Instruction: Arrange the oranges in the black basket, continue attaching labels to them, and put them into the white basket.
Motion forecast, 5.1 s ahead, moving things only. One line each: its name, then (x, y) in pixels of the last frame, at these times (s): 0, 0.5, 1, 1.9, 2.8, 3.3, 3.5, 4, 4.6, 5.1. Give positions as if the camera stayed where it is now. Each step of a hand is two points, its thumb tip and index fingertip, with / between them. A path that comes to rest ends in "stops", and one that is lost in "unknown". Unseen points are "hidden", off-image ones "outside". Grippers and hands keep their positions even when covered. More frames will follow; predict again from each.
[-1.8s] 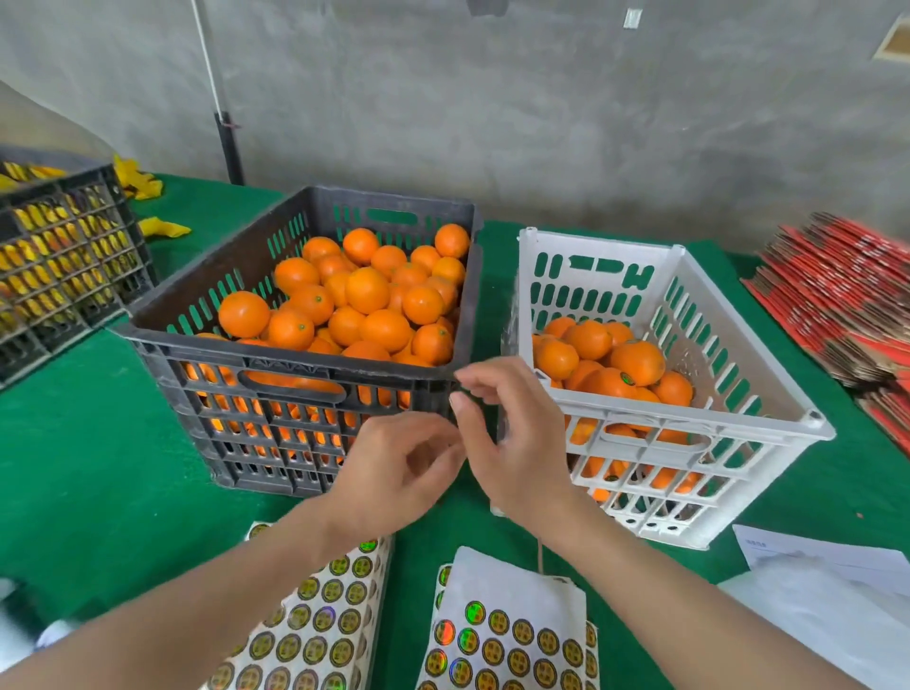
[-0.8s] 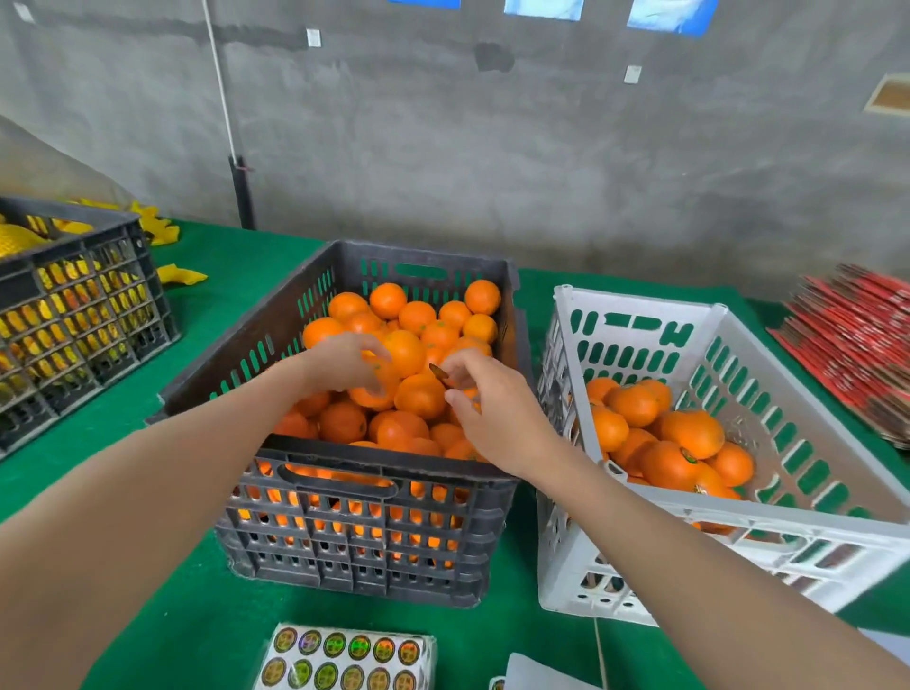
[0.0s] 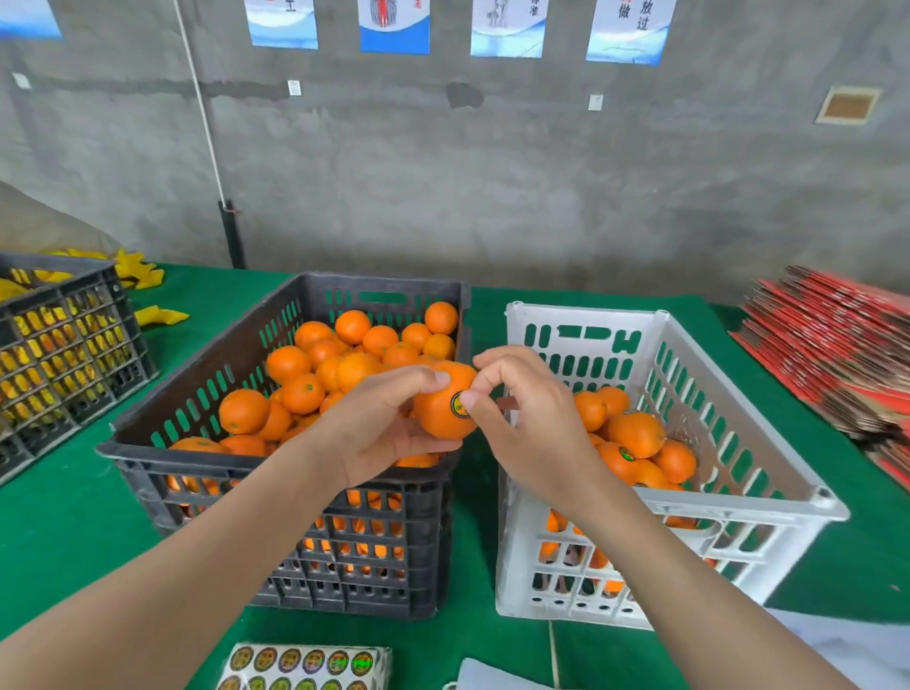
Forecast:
orange: (446, 400) (518, 427) (596, 411) (595, 421) stops
orange: (245, 411) (245, 411) (245, 411) (245, 411) (245, 411) (245, 411) (245, 411) (245, 411) (303, 398) (393, 385)
partly used sticker sheet: (498, 679) (498, 679) (498, 679) outside outside outside outside stops
round holographic sticker: (462, 404) (530, 423) (601, 405) hidden hidden hidden hidden hidden hidden hidden
round holographic sticker: hidden hidden hidden hidden outside (489, 640) (464, 548) hidden hidden (401, 389)
left hand: (452, 379)/(463, 371) (521, 401)/(528, 395) (530, 424)/(550, 416) (476, 627)/(480, 596) (478, 669)/(474, 653) (487, 683)/(474, 661) (470, 589)/(480, 602) (314, 403)/(322, 400) (322, 380)/(324, 380) (388, 329)/(419, 358)
right hand: (461, 392)/(471, 402) (510, 425)/(520, 366) (593, 423)/(584, 392) (512, 684)/(538, 686) (480, 677)/(482, 678) (501, 637)/(498, 649) (480, 549)/(476, 554) (341, 406)/(331, 356) (351, 396)/(337, 359) (401, 379)/(402, 387)

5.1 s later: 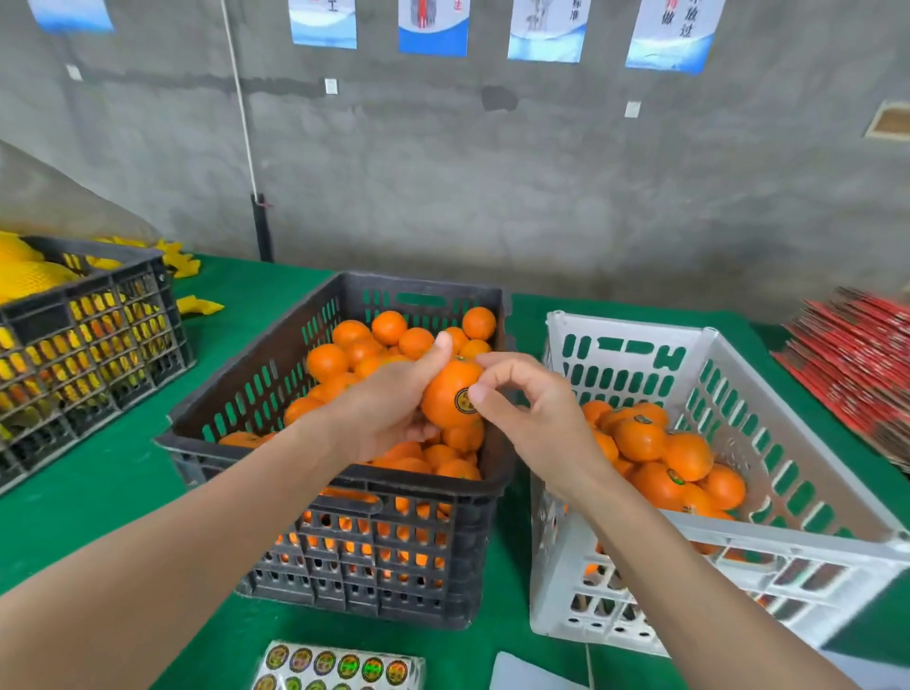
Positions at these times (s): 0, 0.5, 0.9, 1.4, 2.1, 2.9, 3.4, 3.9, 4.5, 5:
orange: (452, 394) (531, 416) (625, 444) (616, 470) stops
partly used sticker sheet: (533, 676) (533, 676) (533, 676) (533, 676) outside outside outside outside outside outside
round holographic sticker: (466, 400) (554, 426) (645, 445) (624, 460) hidden hidden hidden hidden hidden hidden
round holographic sticker: hidden hidden hidden hidden hidden hidden outside outside (536, 577) (440, 406)
left hand: (454, 337)/(476, 367) (528, 355)/(543, 379) (571, 392)/(617, 446) (600, 451)/(626, 461) outside/(483, 674) outside/(531, 686) (521, 686)/(512, 685) outside (553, 638)/(545, 628) (399, 400)/(409, 396)
right hand: (466, 389)/(469, 398) (548, 409)/(580, 366) (602, 467)/(610, 404) (624, 484)/(603, 444) outside (559, 641)/(550, 618) outside outside (546, 572)/(548, 582) (473, 430)/(452, 407)

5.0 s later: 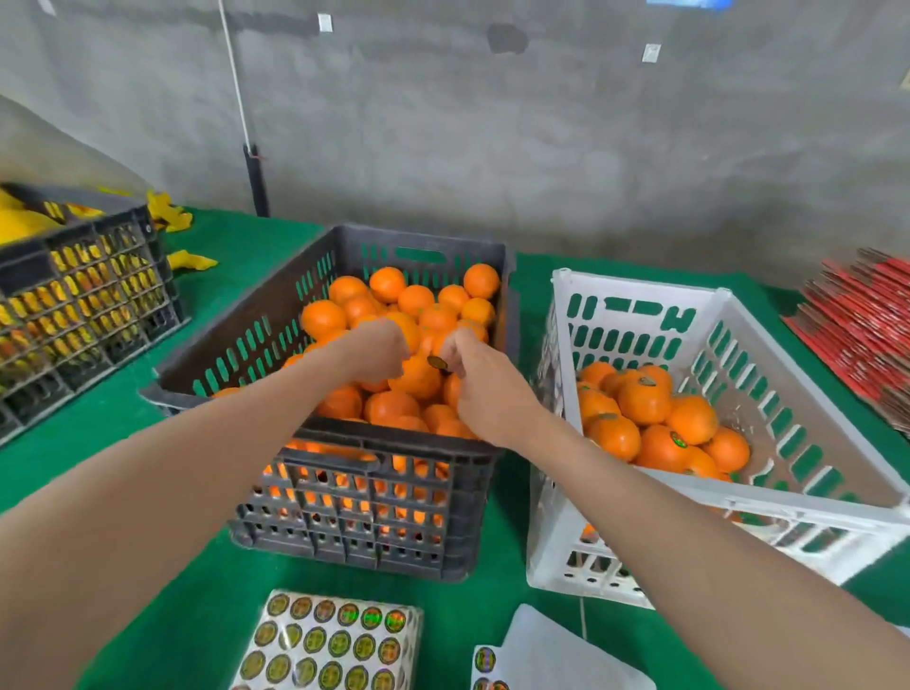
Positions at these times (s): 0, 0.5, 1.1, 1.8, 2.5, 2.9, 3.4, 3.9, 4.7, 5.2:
orange: (392, 408) (394, 405) (439, 328) (527, 374) (642, 407) (722, 454) hidden hidden (740, 425) (649, 398)
round holographic sticker: (438, 363) (442, 353) (486, 328) (561, 378) (669, 416) (722, 444) hidden hidden (774, 421) (717, 339)
left hand: (396, 357)/(406, 353) (420, 395)/(405, 395) (426, 266)/(470, 313) (557, 311)/(543, 362) (645, 342)/(651, 401) (643, 427)/(656, 421) (653, 436)/(668, 424) (656, 421)/(689, 432) (662, 401)/(663, 383) (677, 392)/(674, 343)
right hand: (472, 387)/(450, 364) (471, 380)/(448, 352) (487, 325)/(484, 330) (547, 362)/(569, 373) (621, 440)/(644, 355) (719, 475)/(710, 437) (718, 433)/(725, 419) (699, 507)/(677, 492) (769, 424)/(713, 388) (719, 334)/(698, 345)

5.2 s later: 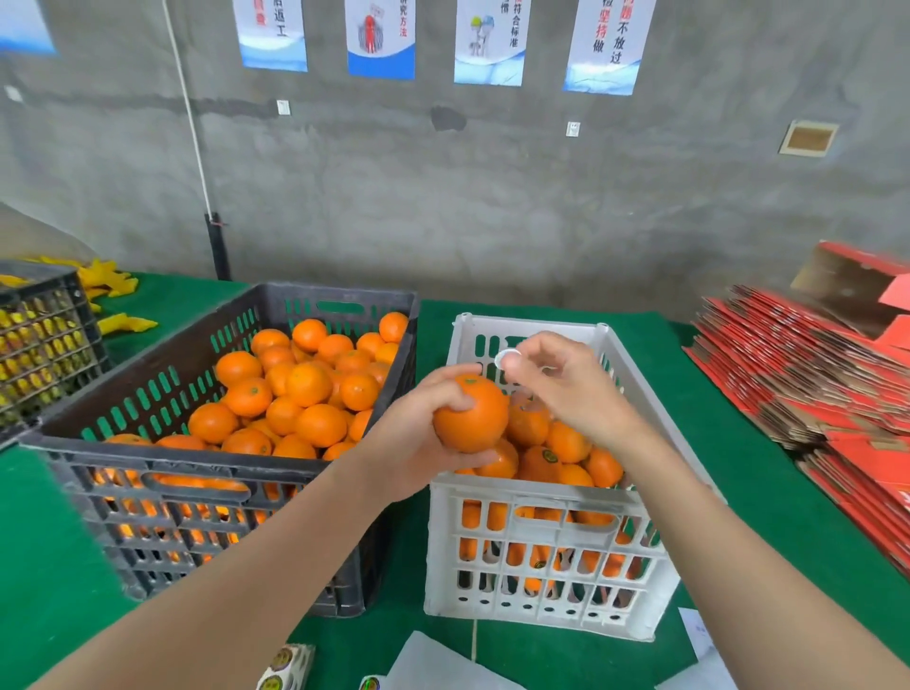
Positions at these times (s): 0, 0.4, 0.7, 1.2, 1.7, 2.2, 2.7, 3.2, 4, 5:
orange: (471, 413) (444, 454) (422, 453) (405, 444) (410, 406) (429, 406) (439, 409) (456, 418) (571, 439) hidden
partly used sticker sheet: (444, 670) (444, 670) (444, 670) (444, 670) (444, 670) (444, 670) (444, 670) (444, 670) (444, 670) outside
round holographic sticker: (508, 359) (474, 384) (457, 408) (446, 415) (462, 387) (441, 392) (445, 404) (460, 418) hidden hidden
left hand: (482, 404)/(489, 365) (461, 384)/(480, 414) (454, 404)/(455, 410) (441, 404)/(442, 401) (411, 364)/(418, 374) (425, 368)/(443, 377) (437, 366)/(446, 385) (456, 378)/(468, 390) (462, 425)/(477, 417) (405, 666)/(387, 658)
right hand: (500, 354)/(502, 366) (467, 385)/(500, 389) (447, 401)/(481, 399) (475, 390)/(461, 377) (463, 382)/(453, 382) (439, 380)/(437, 390) (441, 398)/(447, 407) (450, 408)/(484, 358) (558, 440)/(564, 420) (411, 621)/(413, 594)

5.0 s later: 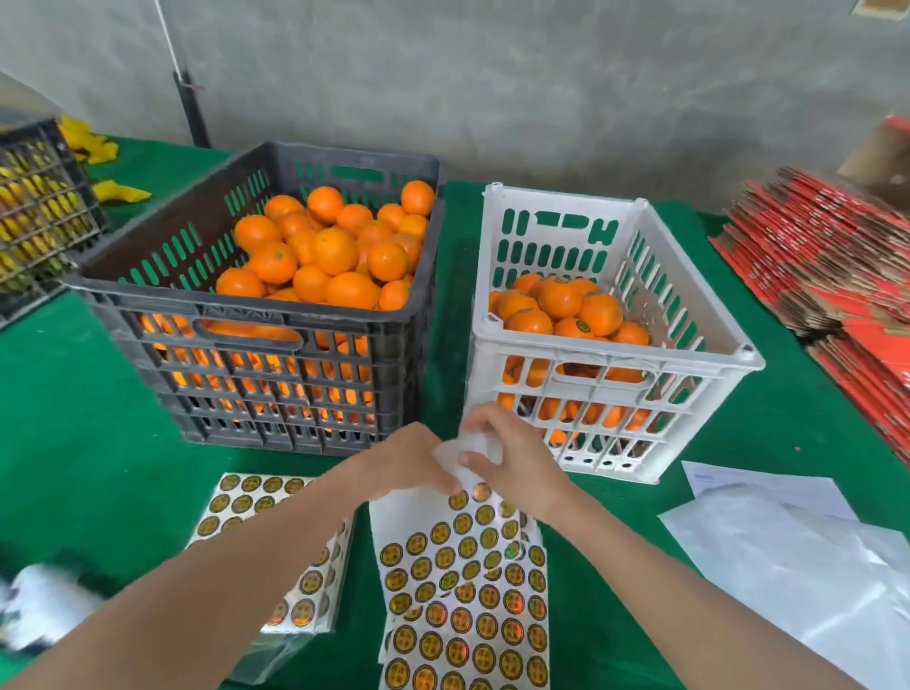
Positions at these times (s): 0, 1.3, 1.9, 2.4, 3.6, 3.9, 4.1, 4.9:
orange: hidden hidden hidden (302, 298) (458, 255) (519, 264) (589, 273) hidden
partly used sticker sheet: (448, 534) (424, 554) (424, 506) stops
round holographic sticker: hidden (435, 486) (327, 237) (348, 246) (479, 253) (535, 269) (603, 275) hidden
left hand: (453, 491)/(439, 484) (432, 481)/(434, 477) (300, 256)/(292, 264) (325, 282)/(317, 293) (472, 216)/(491, 237) (526, 225)/(546, 247) (520, 244)/(540, 267) (373, 252)/(384, 259)
right hand: (459, 456)/(460, 435) (446, 480)/(443, 487) (354, 266)/(333, 233) (358, 263)/(350, 243) (481, 244)/(485, 239) (490, 285)/(512, 217) (572, 302)/(581, 258) (384, 258)/(381, 249)

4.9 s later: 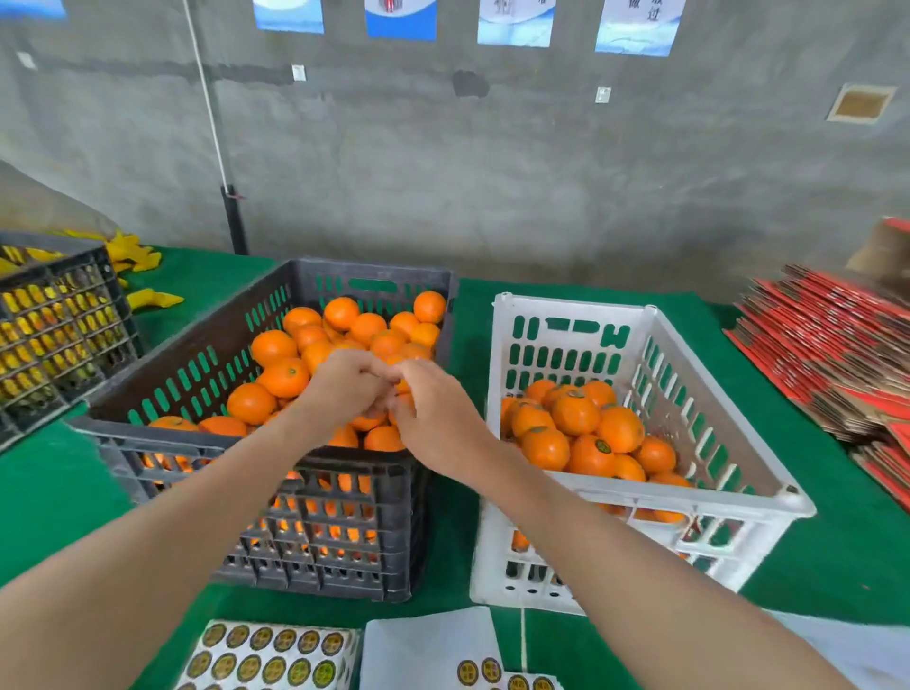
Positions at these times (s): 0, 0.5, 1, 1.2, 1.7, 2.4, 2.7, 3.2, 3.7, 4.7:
orange: hidden hidden (355, 408) (374, 366) (409, 483) (448, 567) (451, 564) (448, 547) (477, 557) (497, 518)
partly used sticker sheet: (431, 659) (431, 659) (431, 659) (431, 659) (431, 659) (442, 689) outside (438, 688) (387, 685) (406, 664)
round holographic sticker: (492, 670) (492, 670) (492, 670) (492, 670) (492, 670) (484, 623) (485, 618) hidden hidden (548, 475)
left hand: (380, 379)/(391, 388) (362, 425)/(374, 410) (357, 437)/(373, 403) (381, 401)/(383, 335) (438, 534)/(424, 442) (475, 577)/(452, 587) (485, 574)/(462, 579) (480, 528)/(472, 534) (441, 474)/(497, 560) (509, 548)/(500, 494)
right hand: (390, 392)/(388, 381) (375, 401)/(371, 385) (385, 401)/(373, 389) (421, 394)/(399, 382) (482, 615)/(491, 593) (480, 614)/(479, 608) (486, 631)/(479, 614) (526, 553)/(533, 536) (478, 592)/(498, 435) (524, 520)/(541, 463)

